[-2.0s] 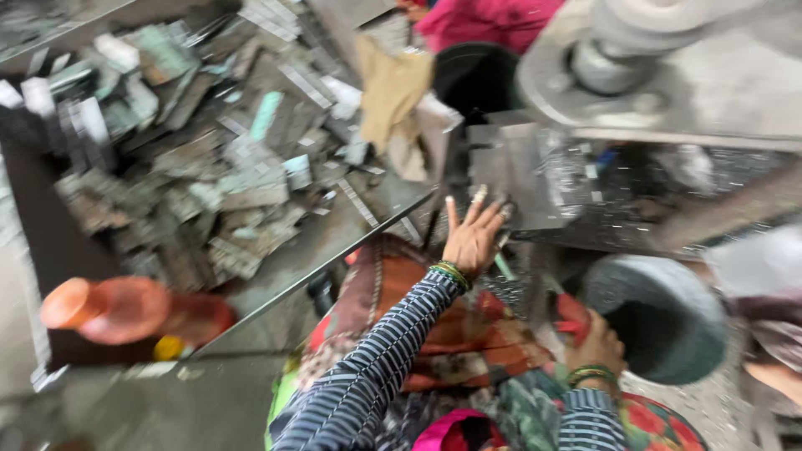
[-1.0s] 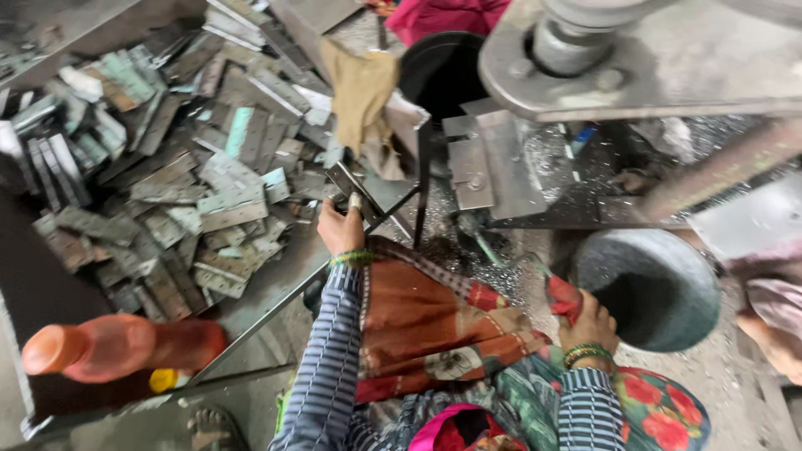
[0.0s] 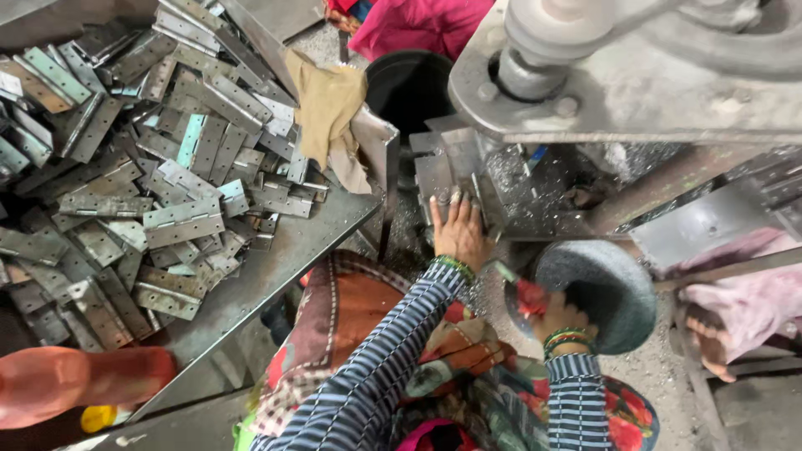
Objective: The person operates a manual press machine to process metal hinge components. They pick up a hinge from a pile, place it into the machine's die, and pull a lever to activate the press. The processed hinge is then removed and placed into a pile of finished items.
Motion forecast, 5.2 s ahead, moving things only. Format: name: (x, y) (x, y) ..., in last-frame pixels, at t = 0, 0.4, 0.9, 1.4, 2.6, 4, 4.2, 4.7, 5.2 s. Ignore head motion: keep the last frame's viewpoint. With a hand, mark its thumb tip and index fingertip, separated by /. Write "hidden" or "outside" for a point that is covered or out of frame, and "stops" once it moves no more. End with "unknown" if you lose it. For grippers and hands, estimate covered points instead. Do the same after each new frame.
steel hinge: (476, 203) (472, 195) (468, 177) (466, 167) (474, 199) (473, 196) (474, 195) (476, 192) (470, 177)
left hand: (491, 239)/(473, 203) (474, 228)/(469, 195) (481, 214)/(465, 184) (476, 200)/(464, 177) (469, 241)/(463, 208) (489, 231)/(467, 196) (487, 229)/(467, 197) (474, 236)/(467, 204) (477, 216)/(464, 187)
right hand: (527, 321)/(553, 300) (517, 321)/(534, 299) (520, 333)/(540, 300) (523, 327)/(546, 303) (526, 323)/(545, 297) stops

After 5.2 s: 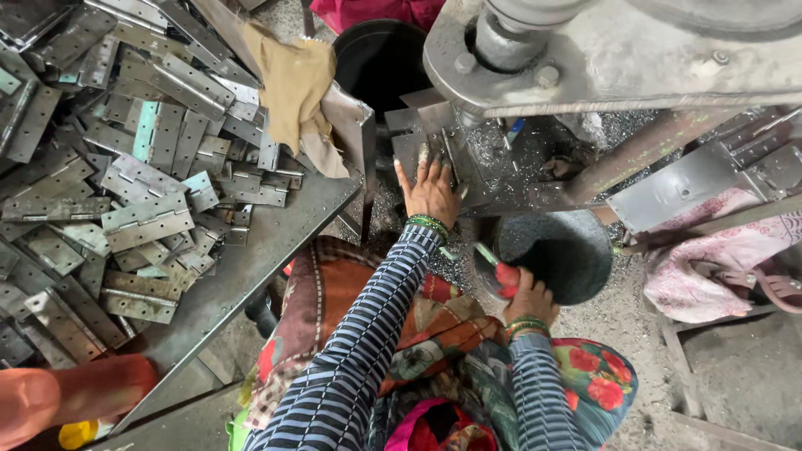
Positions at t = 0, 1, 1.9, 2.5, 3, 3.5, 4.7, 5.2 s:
steel hinge: (450, 154) (449, 151) (447, 143) (432, 131) (438, 132) (439, 131) hidden hidden
left hand: (459, 193)/(443, 164) (453, 187)/(447, 162) (445, 180)/(442, 158) (435, 154)/(437, 133) (443, 168)/(442, 146) (449, 175)/(443, 157) (359, 217)/(357, 198) (208, 216)/(170, 205)
right hand: (508, 304)/(524, 266) (514, 288)/(536, 262) (498, 305)/(520, 272) (501, 306)/(522, 276) (508, 279)/(533, 252) (511, 291)/(532, 263) (513, 296)/(529, 268) (515, 296)/(534, 267)

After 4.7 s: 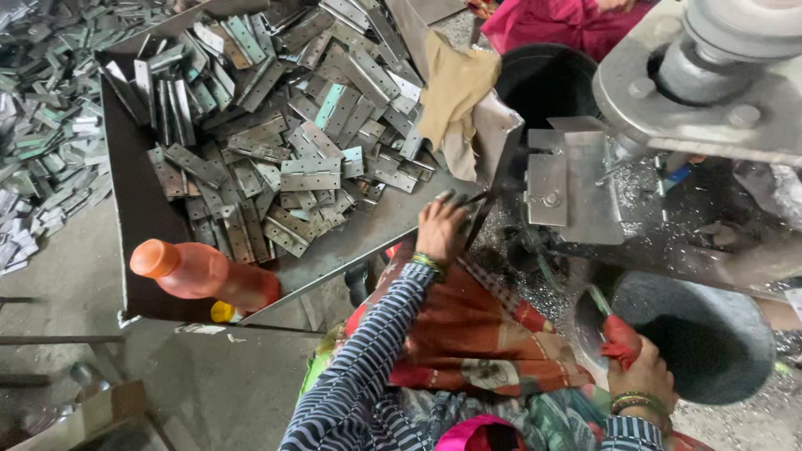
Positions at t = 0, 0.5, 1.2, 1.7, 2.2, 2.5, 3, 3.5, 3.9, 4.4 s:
steel hinge: (309, 174) (309, 171) (565, 219) (585, 219) (590, 203) (590, 208) (585, 201) (586, 192) (585, 173) (586, 172)
left hand: (469, 222)/(473, 204) (344, 184)/(322, 167) (556, 195)/(552, 178) (587, 264)/(578, 213) (596, 242)/(579, 206) (592, 251)/(578, 213) (579, 240)/(573, 209) (578, 229)/(574, 200) (572, 214)/(576, 187) (569, 210)/(575, 184)
right hand: (609, 361)/(640, 339) (612, 363)/(646, 340) (604, 364)/(637, 340) (602, 362)/(638, 339) (600, 361)/(630, 338) (618, 357)/(655, 336) (613, 356)/(648, 335) (597, 357)/(637, 336) stops

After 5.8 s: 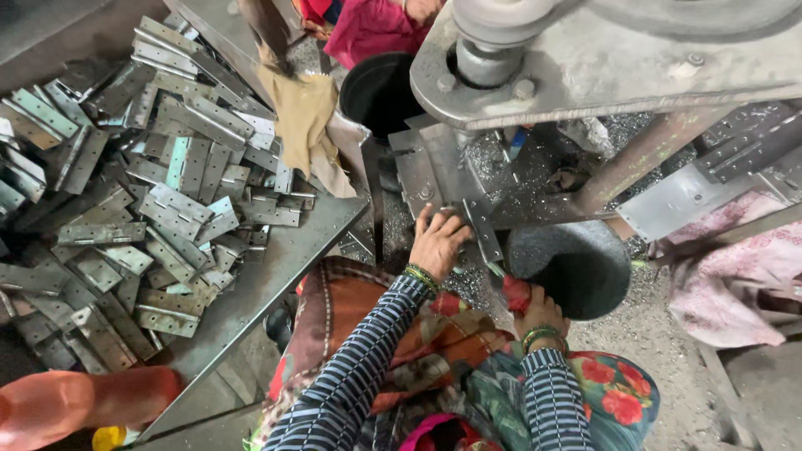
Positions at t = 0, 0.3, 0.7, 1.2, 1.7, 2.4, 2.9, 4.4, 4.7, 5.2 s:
steel hinge: (477, 229) (468, 191) (450, 188) (463, 198) (468, 192) (471, 193) (464, 188) (464, 187) (455, 174) (453, 161)
left hand: (455, 242)/(469, 231) (469, 203)/(459, 181) (480, 226)/(459, 194) (484, 238)/(458, 208) (487, 229)/(463, 200) (494, 224)/(462, 195) (481, 222)/(454, 185) (461, 226)/(453, 199) (460, 212)/(447, 188) (463, 197)/(449, 172)
right hand: (515, 317)/(534, 287) (517, 313)/(534, 285) (520, 314)/(540, 284) (526, 301)/(548, 275) (514, 316)/(533, 288) (510, 314)/(530, 281) (528, 311)/(540, 280) (524, 309)/(544, 281) (518, 311)/(537, 279) (527, 308)/(547, 278)

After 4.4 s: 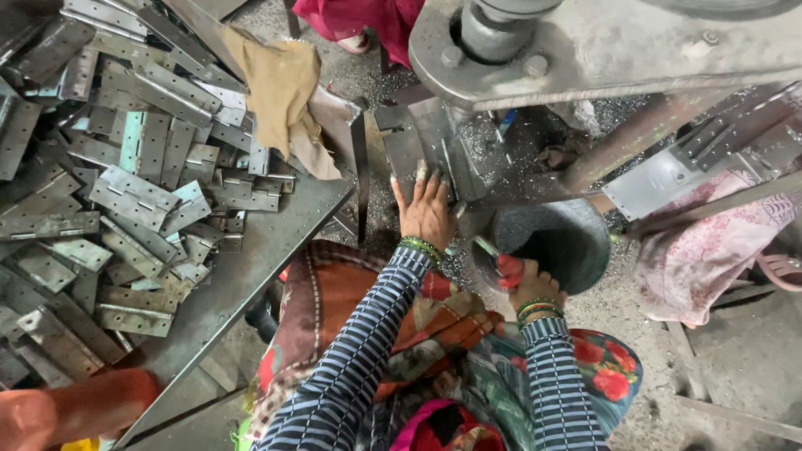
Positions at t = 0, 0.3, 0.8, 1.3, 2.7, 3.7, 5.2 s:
steel hinge: (452, 168) (443, 154) (440, 140) (433, 132) hidden hidden hidden
shiny silver hinge: hidden hidden hidden hidden (303, 168) (280, 214) (280, 214)
dark steel hinge: hidden hidden hidden hidden hidden (405, 191) (442, 154)
left hand: (450, 208)/(441, 181) (448, 194)/(434, 169) (451, 178)/(436, 151) (429, 157)/(430, 137) (312, 196)/(306, 179) (388, 179)/(372, 162) (457, 188)/(437, 158)

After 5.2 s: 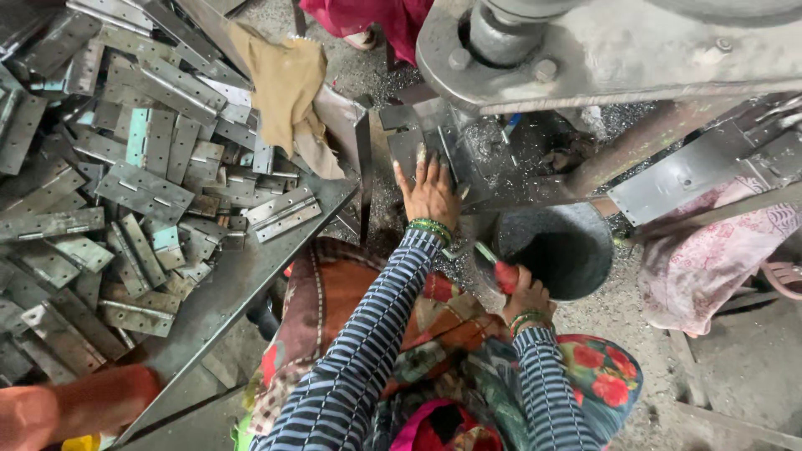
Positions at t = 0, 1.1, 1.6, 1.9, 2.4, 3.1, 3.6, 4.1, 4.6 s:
dark steel hinge: (446, 155) (435, 128) (453, 170) (478, 216) (455, 172) (452, 167) (449, 158) stops
left hand: (460, 189)/(441, 159) (450, 154)/(428, 120) (457, 216)/(443, 177) (458, 219)/(476, 201) (485, 213)/(476, 190) (460, 205)/(445, 175) (461, 200)/(443, 168) (460, 187)/(441, 163) (458, 191)/(444, 168)
right hand: (506, 297)/(520, 262) (501, 298)/(519, 263) (511, 291)/(527, 261) (506, 297)/(524, 262) (507, 294)/(523, 260) (502, 299)/(520, 262) (503, 296)/(525, 260) (519, 287)/(537, 258) (516, 293)/(532, 261)

